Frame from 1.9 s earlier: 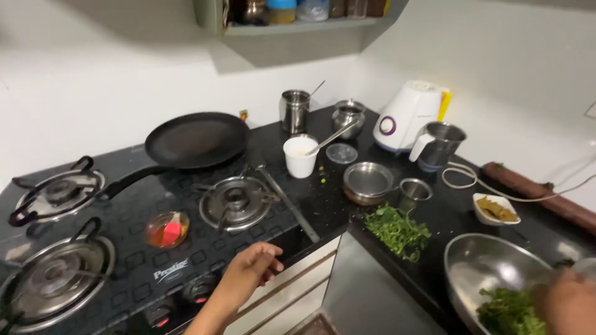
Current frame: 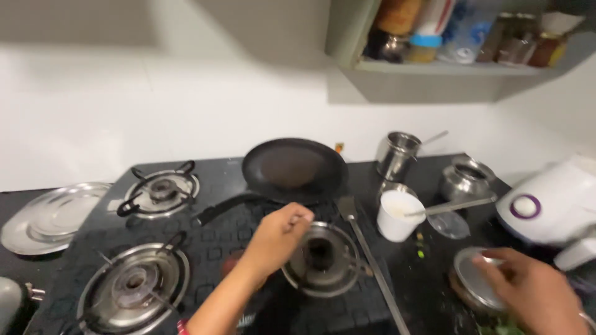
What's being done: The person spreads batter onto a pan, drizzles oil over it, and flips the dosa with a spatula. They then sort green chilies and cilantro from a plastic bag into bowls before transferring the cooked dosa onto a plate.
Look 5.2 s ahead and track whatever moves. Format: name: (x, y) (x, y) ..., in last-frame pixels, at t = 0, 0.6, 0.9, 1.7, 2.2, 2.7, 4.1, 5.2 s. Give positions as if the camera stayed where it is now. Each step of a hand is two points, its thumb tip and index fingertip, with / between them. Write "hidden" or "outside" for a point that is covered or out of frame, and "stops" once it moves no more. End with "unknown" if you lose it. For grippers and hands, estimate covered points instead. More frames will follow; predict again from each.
small glass oil bowl: (233, 264) (233, 264) (233, 264) (248, 276) (255, 269) (289, 212) (249, 277) (264, 264)
red silicone oil brush: (253, 278) (253, 278) (253, 278) (248, 276) (256, 260) (312, 206) (292, 157) (260, 174)
left hand: (308, 222)/(310, 222) (350, 226)/(349, 225) (342, 216)/(340, 215) (227, 274)/(217, 276) (230, 263)/(230, 269) (268, 205)/(268, 213) (229, 282)/(228, 278) (218, 198)/(213, 196)
right hand: (468, 257)/(477, 250) (469, 219)/(476, 220) (485, 226)/(486, 227) (257, 265)/(254, 263) (269, 254)/(264, 250) (340, 202)/(317, 197) (299, 154)/(301, 156) (271, 171)/(271, 169)

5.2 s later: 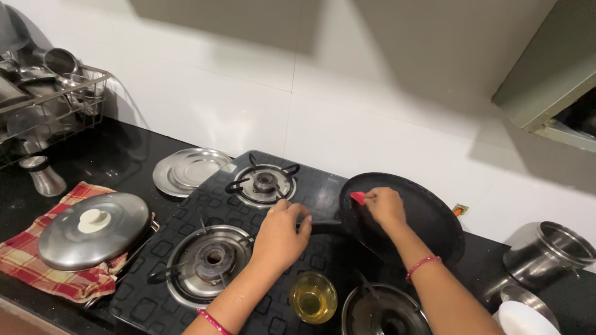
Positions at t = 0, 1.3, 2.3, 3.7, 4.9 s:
red silicone oil brush: (359, 197) hidden (335, 307) stops
left hand: (308, 220)/(304, 215) (373, 276)/(372, 269) outside outside (496, 334)/(489, 331)
right hand: (372, 200)/(372, 197) outside/(595, 329) outside outside outside

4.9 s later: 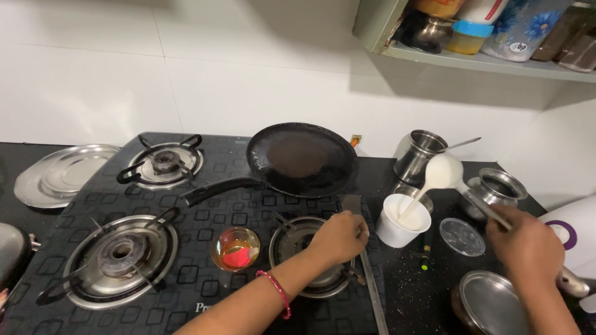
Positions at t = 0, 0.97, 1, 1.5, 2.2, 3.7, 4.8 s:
steel batter ladle: (480, 203) (438, 245) (439, 246) (427, 236) (419, 220) (332, 156) (424, 233)
left hand: (365, 233)/(361, 232) (360, 237)/(357, 236) (360, 237)/(357, 235) (358, 233)/(356, 232) (349, 225)/(347, 223) (249, 181)/(246, 175) (351, 226)/(353, 220)
right hand: (491, 225)/(494, 208) (446, 258)/(448, 253) (446, 257)/(447, 253) (433, 247)/(433, 242) (429, 233)/(428, 228) (351, 168)/(347, 159) (435, 245)/(433, 238)

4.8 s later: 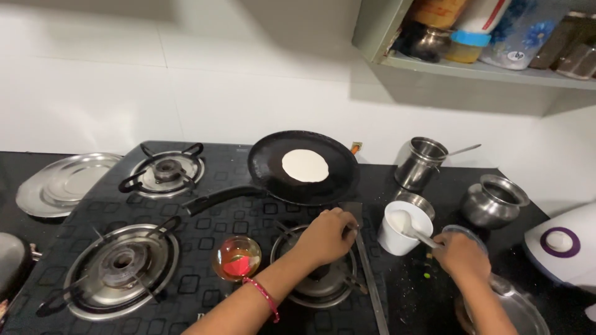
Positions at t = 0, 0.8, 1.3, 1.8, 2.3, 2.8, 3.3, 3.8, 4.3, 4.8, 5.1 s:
steel batter ladle: (425, 238) (423, 242) (436, 232) (420, 234) (403, 198) (352, 143) (328, 171) (320, 170) (338, 180) (300, 174) (341, 194)
left hand: (351, 233)/(353, 227) (344, 229)/(345, 223) (340, 228)/(340, 222) (334, 226)/(335, 220) (302, 203)/(301, 196) (246, 186)/(240, 168) (237, 211)/(227, 185) (211, 205)/(214, 194) (209, 201)/(217, 191) (208, 201)/(218, 190) (221, 206)/(218, 187)
right hand: (436, 251)/(434, 244) (434, 257)/(432, 253) (448, 251)/(453, 244) (430, 249)/(429, 246) (414, 214)/(414, 209) (360, 158)/(360, 146) (340, 190)/(342, 178) (329, 185)/(331, 179) (351, 195)/(351, 185) (317, 189)/(317, 178) (357, 212)/(355, 198)

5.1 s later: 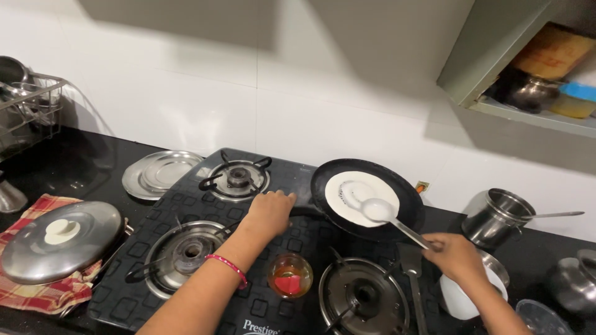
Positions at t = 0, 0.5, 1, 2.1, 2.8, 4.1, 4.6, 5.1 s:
steel batter ladle: (406, 231) (403, 194) (357, 199) (413, 194) (394, 179) (493, 313) stops
left hand: (288, 219)/(288, 201) (303, 221)/(299, 201) (308, 220)/(304, 200) (331, 233)/(328, 215) (333, 240)/(329, 222) (295, 253)/(289, 248) (264, 266)/(259, 259) (269, 270)/(272, 266)
right hand: (422, 253)/(421, 239) (413, 212)/(415, 203) (376, 216)/(375, 206) (423, 213)/(424, 204) (408, 202)/(409, 191) outside/(334, 329) outside (296, 285)/(299, 276)

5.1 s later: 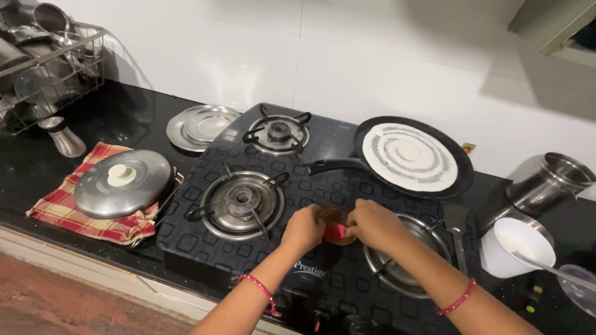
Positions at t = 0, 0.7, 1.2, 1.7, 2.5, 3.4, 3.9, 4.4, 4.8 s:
small glass oil bowl: (337, 226) (404, 169) (391, 137) (381, 150) (391, 152) (367, 205) (353, 212) stops
red silicone oil brush: (337, 232) (408, 178) (448, 143) (445, 105) (441, 125) (476, 115) (465, 159) (464, 143) (410, 169)
left hand: (320, 218)/(322, 215) (389, 162)/(388, 159) (374, 130)/(372, 132) (363, 145)/(362, 146) (373, 145)/(372, 150) (352, 196)/(351, 198) (336, 205)/(336, 201) (337, 204)/(333, 198) (331, 200)/(325, 194)
right hand: (348, 233)/(350, 225) (426, 172)/(419, 171) (466, 137)/(462, 132) (453, 98)/(451, 96) (448, 117)/(446, 114) (493, 111)/(492, 108) (481, 157)/(481, 153) (481, 150)/(479, 147) (427, 169)/(428, 163)

